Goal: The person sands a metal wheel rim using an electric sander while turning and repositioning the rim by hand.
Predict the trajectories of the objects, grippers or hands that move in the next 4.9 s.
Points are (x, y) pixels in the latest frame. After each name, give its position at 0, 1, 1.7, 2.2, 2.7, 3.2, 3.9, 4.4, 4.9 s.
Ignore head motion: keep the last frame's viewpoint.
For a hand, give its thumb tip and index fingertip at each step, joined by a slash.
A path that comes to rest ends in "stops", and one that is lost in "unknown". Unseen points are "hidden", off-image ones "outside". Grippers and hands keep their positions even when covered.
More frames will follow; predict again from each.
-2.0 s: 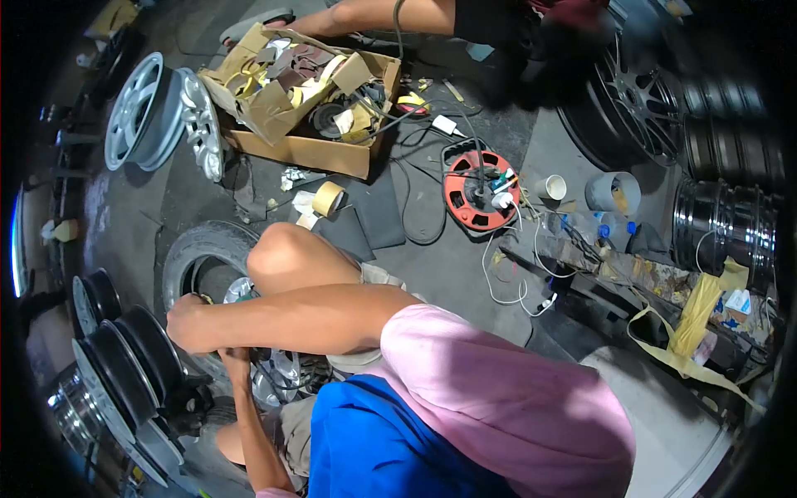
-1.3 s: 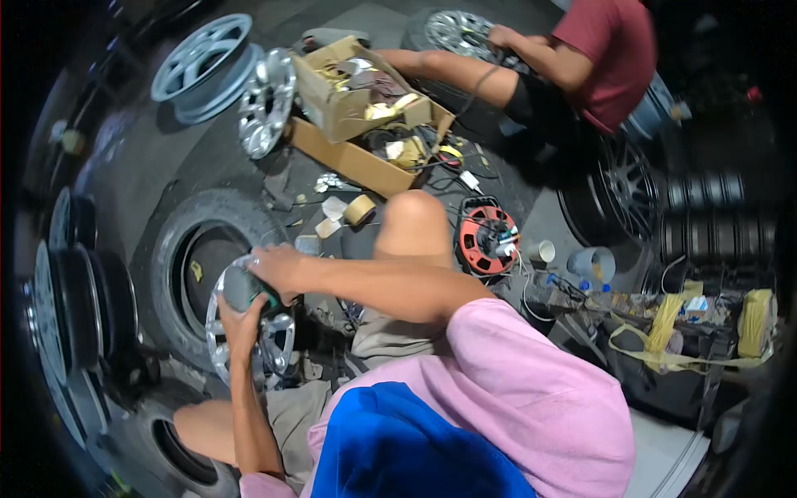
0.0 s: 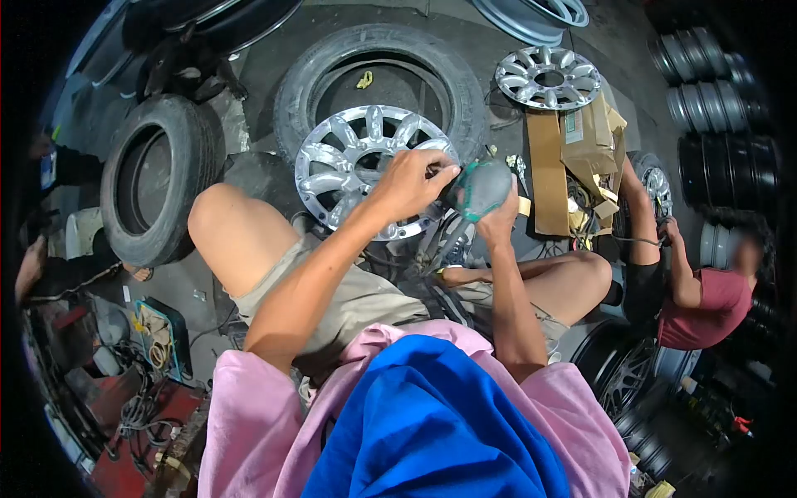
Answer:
green and gray electric sander: (479, 190) (459, 204) (493, 182) (460, 187) (448, 169) (426, 157) (415, 151) (458, 203) (467, 196)
left hand: (457, 169)/(453, 166) (475, 190)/(473, 176) (353, 155)/(340, 135) (350, 159)/(341, 140) (351, 157)/(346, 139) (351, 157)/(345, 140) (353, 159)/(347, 140) stops
right hand: (465, 189)/(490, 171) (449, 207)/(467, 178) (476, 177)/(498, 167) (438, 191)/(460, 173) (428, 174)/(445, 154) (407, 172)/(427, 140) (397, 167)/(418, 135) (431, 210)/(457, 184) (444, 194)/(474, 184)

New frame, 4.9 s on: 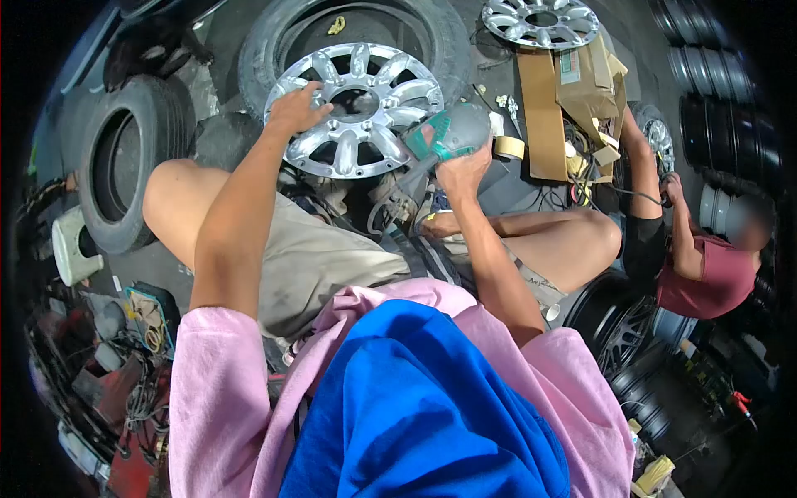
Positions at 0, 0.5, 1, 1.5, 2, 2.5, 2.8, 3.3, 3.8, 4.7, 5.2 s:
silver spoked wheel rim face: (355, 105) (354, 105) (350, 105) (350, 104) (353, 105) (350, 108) (353, 101) (343, 103) (338, 104) (342, 104) (346, 104)
green and gray electric sander: (451, 133) (472, 123) (458, 113) (463, 97) (455, 92) (494, 105) (475, 115) (387, 73) (425, 77) (417, 64) (455, 108)
left hand: (329, 109)/(319, 88) (328, 107)/(319, 86) (333, 110)/(321, 87) (332, 111)/(320, 89) (320, 92)/(306, 76) (319, 107)/(297, 109) (335, 125)/(313, 123) (335, 111)/(311, 124) (334, 106)/(315, 122) stops
right hand: (424, 132)/(459, 120) (448, 116)/(488, 110) (443, 121)/(464, 91) (441, 98)/(464, 82) (434, 94)/(464, 76) (475, 99)/(508, 92) (452, 114)/(481, 100) (381, 85)/(398, 58) (405, 95)/(420, 62) (410, 74)/(431, 57) (431, 109)/(463, 88)

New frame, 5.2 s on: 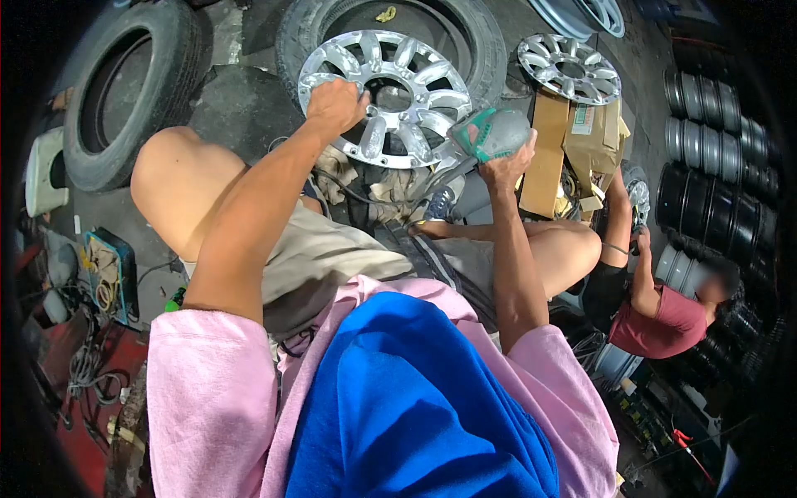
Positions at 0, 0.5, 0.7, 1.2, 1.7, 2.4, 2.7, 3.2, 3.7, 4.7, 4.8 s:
green and gray electric sander: (492, 134) (454, 111) (490, 129) (496, 138) (503, 149) (495, 144) (500, 128) (502, 144) (498, 133) (465, 118) (488, 131)
left hand: (367, 97)/(347, 99) (365, 97)/(344, 100) (367, 96)/(345, 101) (366, 98)/(342, 100) (368, 97)/(344, 99) (367, 97)/(343, 99) (367, 96)/(345, 97) (367, 96)/(343, 98) (360, 35)/(344, 26) (370, 25)/(345, 34) (374, 17)/(346, 30)
right hand: (471, 128)/(503, 119) (453, 119)/(470, 97) (467, 125)/(492, 116) (478, 132)/(507, 124) (486, 140)/(521, 140) (476, 137)/(505, 133) (485, 116)/(514, 121) (492, 126)/(519, 142) (479, 125)/(506, 121) (453, 128)/(477, 104) (468, 132)/(495, 122)

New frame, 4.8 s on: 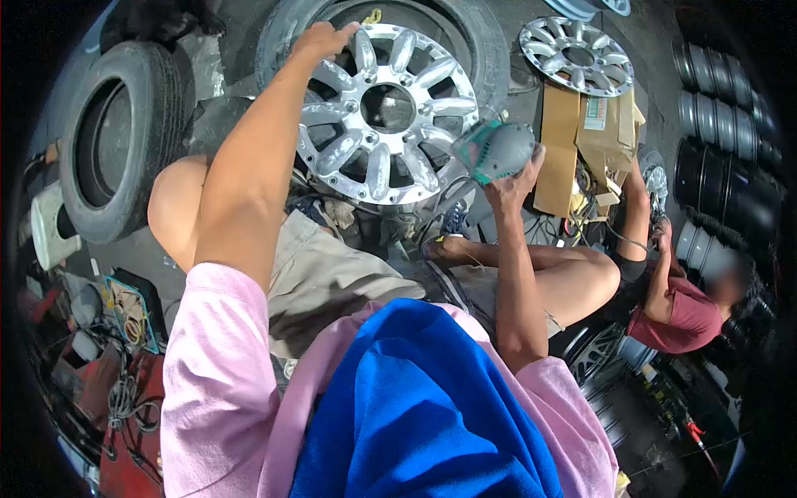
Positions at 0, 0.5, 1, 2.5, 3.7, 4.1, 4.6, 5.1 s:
silver spoked wheel rim face: (387, 108) (414, 129) (435, 163) (414, 145) (393, 151) (389, 147) (385, 170) (391, 165)
green and gray electric sander: (496, 149) (505, 168) (497, 167) (495, 162) (504, 140) (503, 143) (500, 142) (502, 153)
left hand: (359, 26)/(332, 43) (398, 17)/(355, 52) (440, 29)/(384, 71) (395, 16)/(350, 62) (323, 51)/(317, 103) (322, 69)/(305, 90) (380, 108)/(357, 89) outside/(593, 493)
right hand: (475, 152)/(504, 138) (496, 154)/(519, 161) (475, 158)/(518, 160) (476, 156)/(510, 155) (503, 143)/(524, 146) (501, 141)/(525, 147) (491, 133)/(525, 134) (493, 142)/(514, 147)

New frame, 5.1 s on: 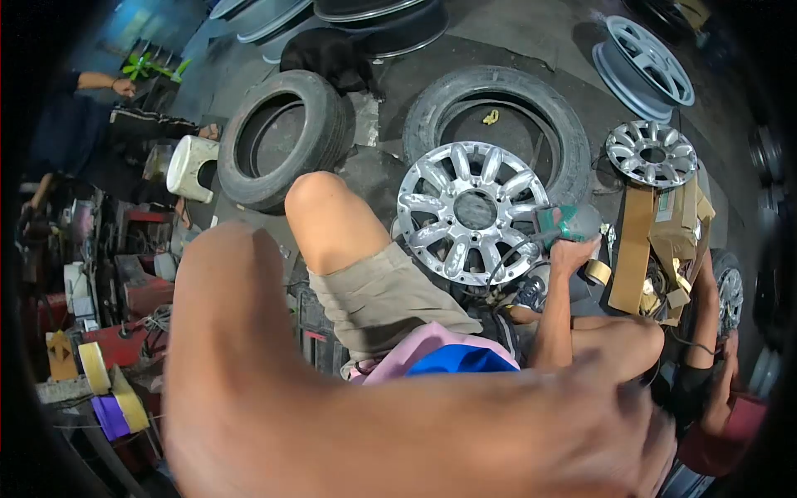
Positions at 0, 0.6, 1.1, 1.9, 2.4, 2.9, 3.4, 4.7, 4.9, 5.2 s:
silver spoked wheel rim face: (474, 209) (474, 209) (475, 211) (514, 194) (478, 193) (486, 187) (486, 190) (468, 186) stops
green and gray electric sander: (568, 224) (576, 223) (563, 206) (584, 229) (560, 203) (562, 193) (552, 185) (539, 191) (525, 191) (551, 196)
left hand: (513, 431)/(574, 415) (459, 141)/(454, 133) (447, 159)/(420, 152) (492, 124)/(455, 135) (432, 129)/(412, 157) (463, 131)/(436, 151) (458, 119)/(434, 141) (438, 100)/(425, 125) stops
right hand: (559, 211)/(580, 223) (562, 213)/(586, 223) (550, 199)/(576, 199) (576, 216)/(595, 234) (548, 189)/(574, 204) (548, 182)/(573, 191) (532, 182)/(562, 187) (524, 184)/(551, 183) (509, 190)/(539, 180) (538, 186)/(564, 191)

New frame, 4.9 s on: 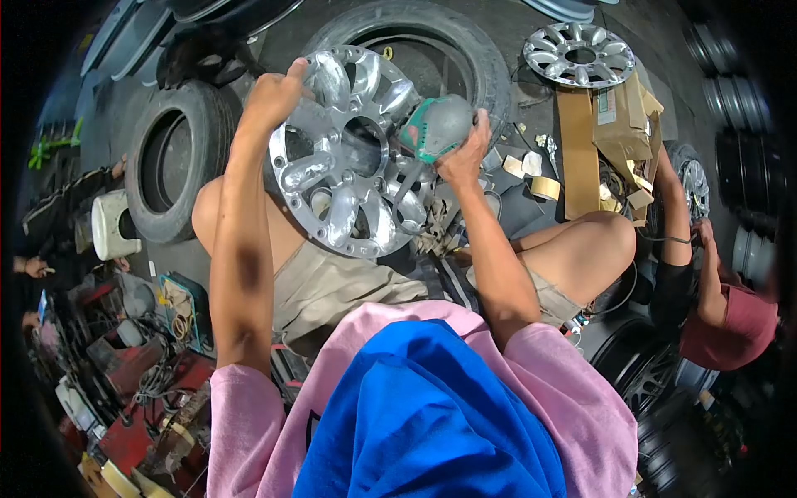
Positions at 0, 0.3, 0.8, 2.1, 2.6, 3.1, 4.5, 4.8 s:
green and gray electric sander: (437, 128) (470, 124) (449, 103) (462, 125) (460, 125) (486, 136) (474, 120) (483, 120)
left hand: (306, 60)/(301, 93) (302, 62)/(300, 95) (305, 62)/(304, 95) (292, 74)/(287, 104) (301, 64)/(295, 97) (306, 71)/(294, 103) stops
right hand: (417, 133)/(451, 111) (452, 117)/(484, 115) (440, 113)/(467, 100) (443, 128)/(475, 116) (439, 126)/(470, 115) (471, 127)/(499, 134) (458, 115)/(487, 115) (460, 114)/(493, 109)

